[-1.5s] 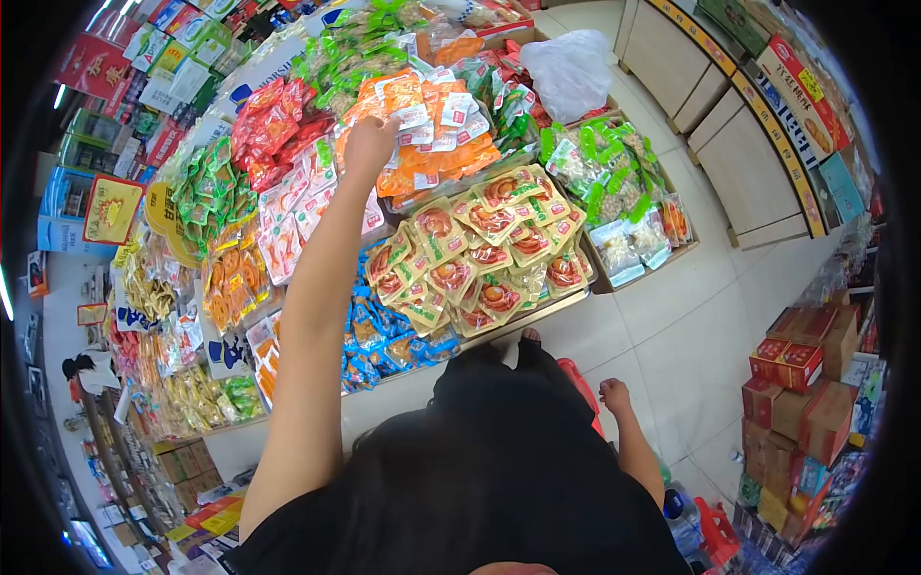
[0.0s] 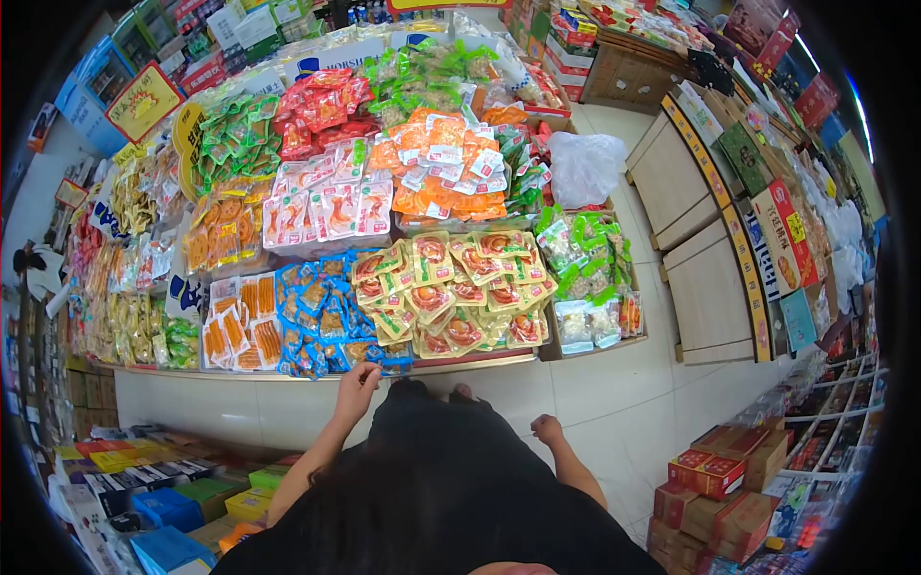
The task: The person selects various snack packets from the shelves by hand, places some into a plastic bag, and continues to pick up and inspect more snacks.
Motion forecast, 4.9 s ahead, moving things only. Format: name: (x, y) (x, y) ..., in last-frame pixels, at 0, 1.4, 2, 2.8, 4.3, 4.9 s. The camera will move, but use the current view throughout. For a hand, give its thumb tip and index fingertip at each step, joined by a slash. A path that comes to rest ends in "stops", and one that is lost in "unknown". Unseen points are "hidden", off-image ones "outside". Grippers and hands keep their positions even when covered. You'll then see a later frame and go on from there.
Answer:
left hand: (378, 371)/(380, 371) (309, 307)/(288, 292) (318, 312)/(299, 287) (338, 330)/(326, 294) (431, 259)/(437, 246) (488, 285)/(485, 251)
right hand: (532, 423)/(534, 425) (514, 406)/(513, 409) (480, 405)/(479, 409) (462, 412)/(462, 417) (546, 406)/(544, 409) (556, 411)/(555, 415)

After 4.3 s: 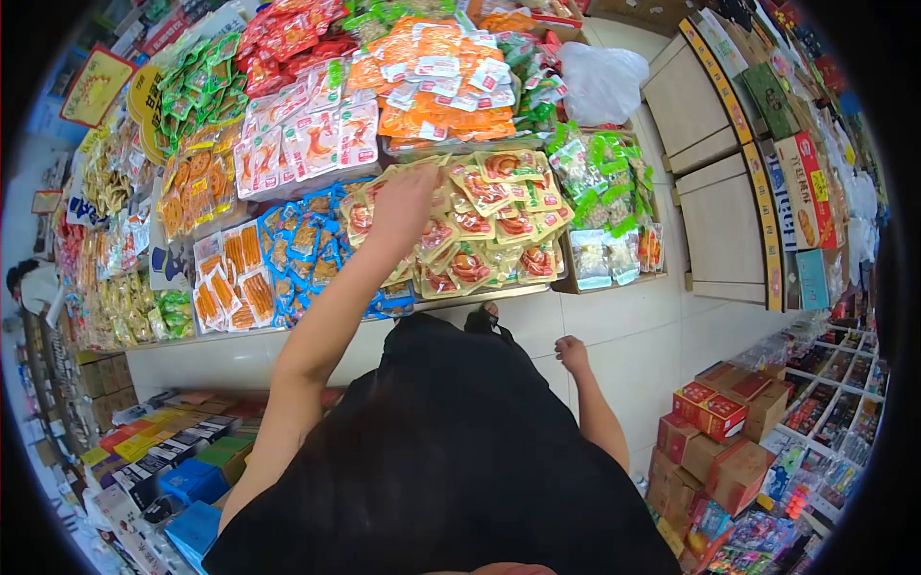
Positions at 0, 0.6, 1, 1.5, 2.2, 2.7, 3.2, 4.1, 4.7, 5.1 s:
left hand: (428, 191)/(434, 175) (496, 217)/(492, 177) (503, 205)/(503, 173) (438, 242)/(426, 213) (453, 287)/(430, 246) (450, 289)/(427, 248) (423, 291)/(406, 253) (407, 294)/(403, 259) (416, 304)/(418, 274) (505, 310)/(524, 294)
right hand: (558, 340)/(556, 343) (568, 344)/(567, 348) (576, 344)/(576, 348) (577, 338)/(576, 351) (578, 334)/(574, 337) (578, 349)/(575, 352) (554, 351)/(551, 355) (530, 367)/(529, 372) (528, 384)/(527, 388) (579, 361)/(577, 361)

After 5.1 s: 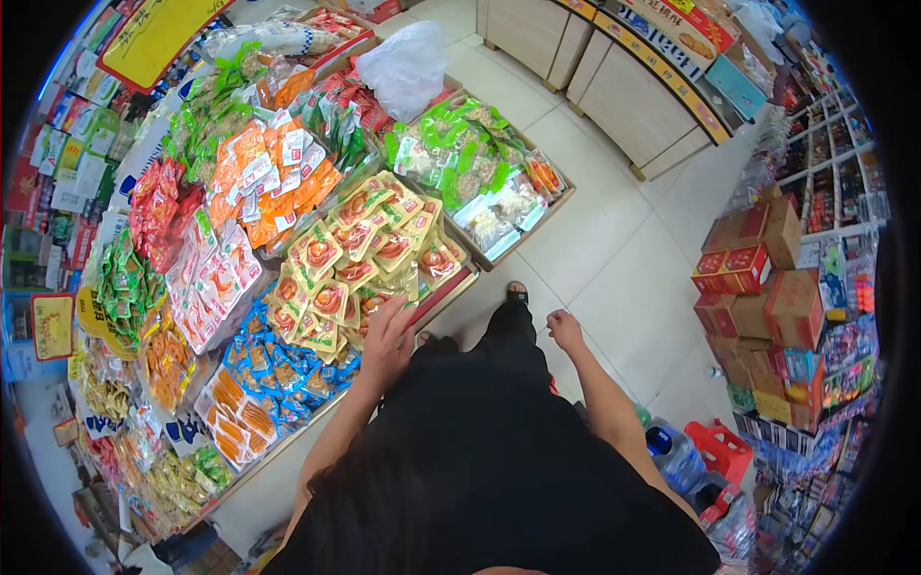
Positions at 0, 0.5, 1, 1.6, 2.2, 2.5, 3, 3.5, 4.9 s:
green-edged clear peanut packet: hidden hidden hidden (514, 183) (530, 180) (532, 184) (532, 178) stops
left hand: (411, 328)/(412, 306) (512, 218)/(497, 214) (522, 208)/(509, 200) (528, 214)/(514, 210) (539, 204)/(531, 191) (528, 203)/(513, 199) (531, 194)/(523, 185) (529, 187)/(517, 174) (534, 185)/(522, 182)
right hand: (550, 318)/(550, 319) (597, 223)/(592, 225) (541, 201)/(537, 183) (544, 190)/(537, 177) (545, 186)/(542, 159) (551, 184)/(543, 158) (548, 194)/(544, 156) stops

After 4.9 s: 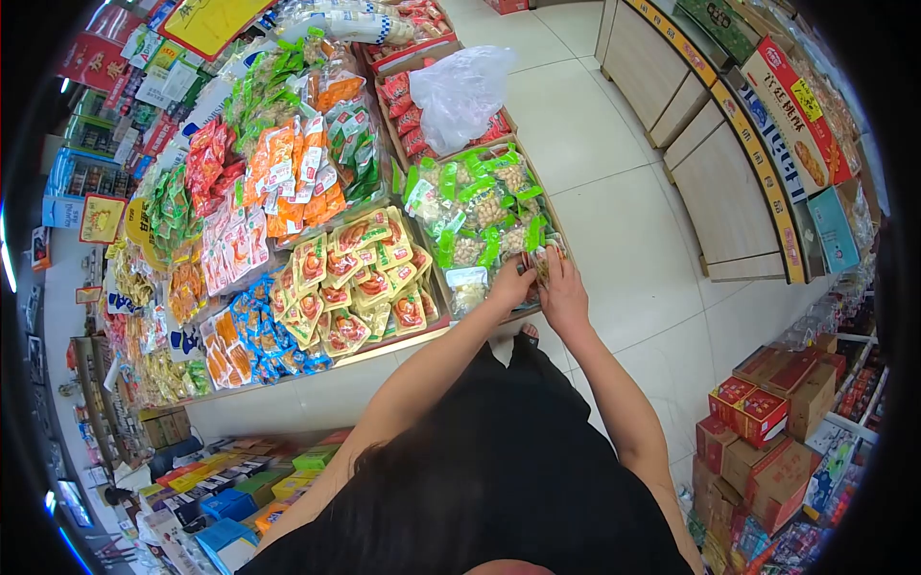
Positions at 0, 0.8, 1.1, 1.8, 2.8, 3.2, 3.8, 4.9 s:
clear snack packet with pale blue ends: (466, 292) (466, 292) (466, 292) (466, 292) (466, 292) (466, 292) (466, 292) (486, 308)
green-edged clear peanut packet: (537, 260) (539, 264) (533, 265) (509, 259) (494, 242) (479, 239) (464, 254) (464, 254)
green snack packet with white label: (422, 198) (422, 198) (422, 198) (422, 198) (422, 198) (422, 198) (431, 181) (432, 181)
bunch of orange-and-white snack packets: (554, 244) (554, 244) (554, 244) (546, 258) (542, 262) stops
left hand: (537, 274)/(531, 262) (533, 278)/(528, 273) (530, 280)/(521, 277) (530, 295)/(527, 286) (499, 271)/(501, 240) (488, 252)/(490, 235) (432, 187)/(415, 176) (481, 310)/(465, 274)

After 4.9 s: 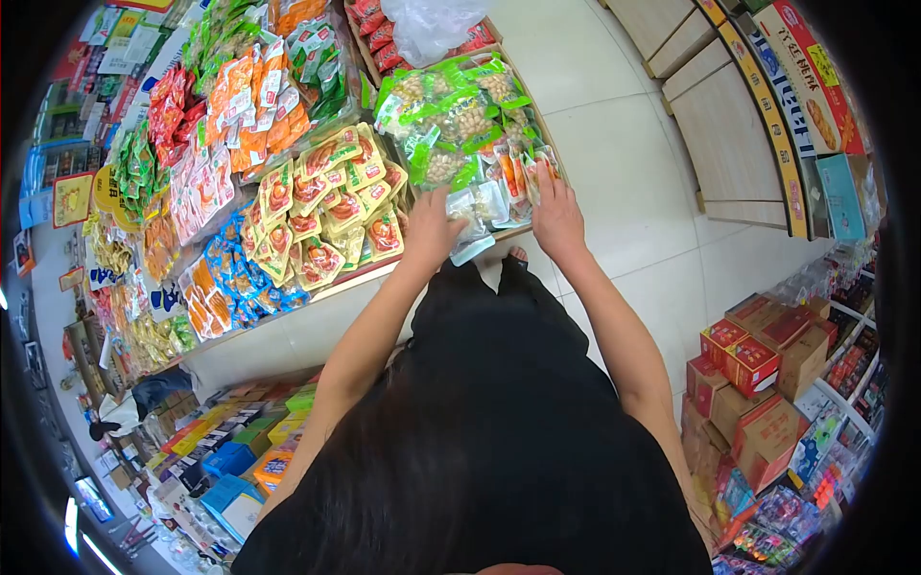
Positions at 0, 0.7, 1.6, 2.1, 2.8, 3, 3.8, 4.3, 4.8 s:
clear snack packet with pale blue ends: (468, 226) (483, 216) (492, 202) (489, 213) (489, 213) (489, 213) hidden hidden hidden
left hand: (464, 230)/(444, 190) (468, 217)/(452, 193) (482, 203)/(479, 179) (501, 183)/(485, 171) (504, 173)/(502, 180) (500, 173)/(498, 178) (497, 196)/(504, 178) (495, 196)/(481, 186) (496, 198)/(481, 196)
right hand: (542, 207)/(545, 162) (541, 206)/(545, 162) (529, 196)/(518, 154) (535, 195)/(523, 153) (518, 196)/(521, 154) (521, 186)/(521, 151) stops

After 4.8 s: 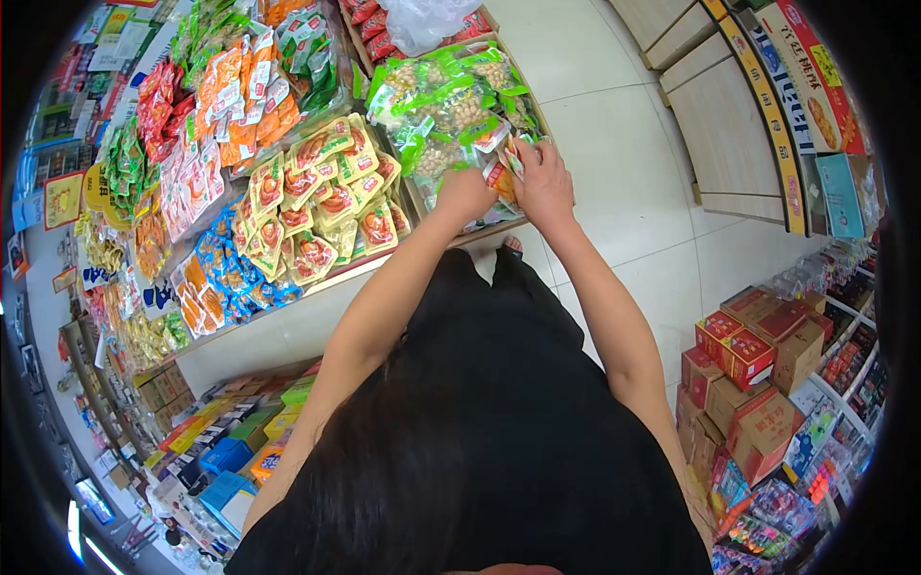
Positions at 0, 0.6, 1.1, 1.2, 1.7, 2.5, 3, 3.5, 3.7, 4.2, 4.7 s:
left hand: (492, 190)/(476, 187) (485, 196)/(495, 173) (475, 201)/(487, 184) (474, 200)/(485, 185) (494, 191)/(496, 174) (493, 183)/(490, 162) (495, 191)/(488, 174) (498, 200)/(491, 182) (497, 200)/(491, 175) (498, 195)/(493, 179) (460, 221)/(449, 189)

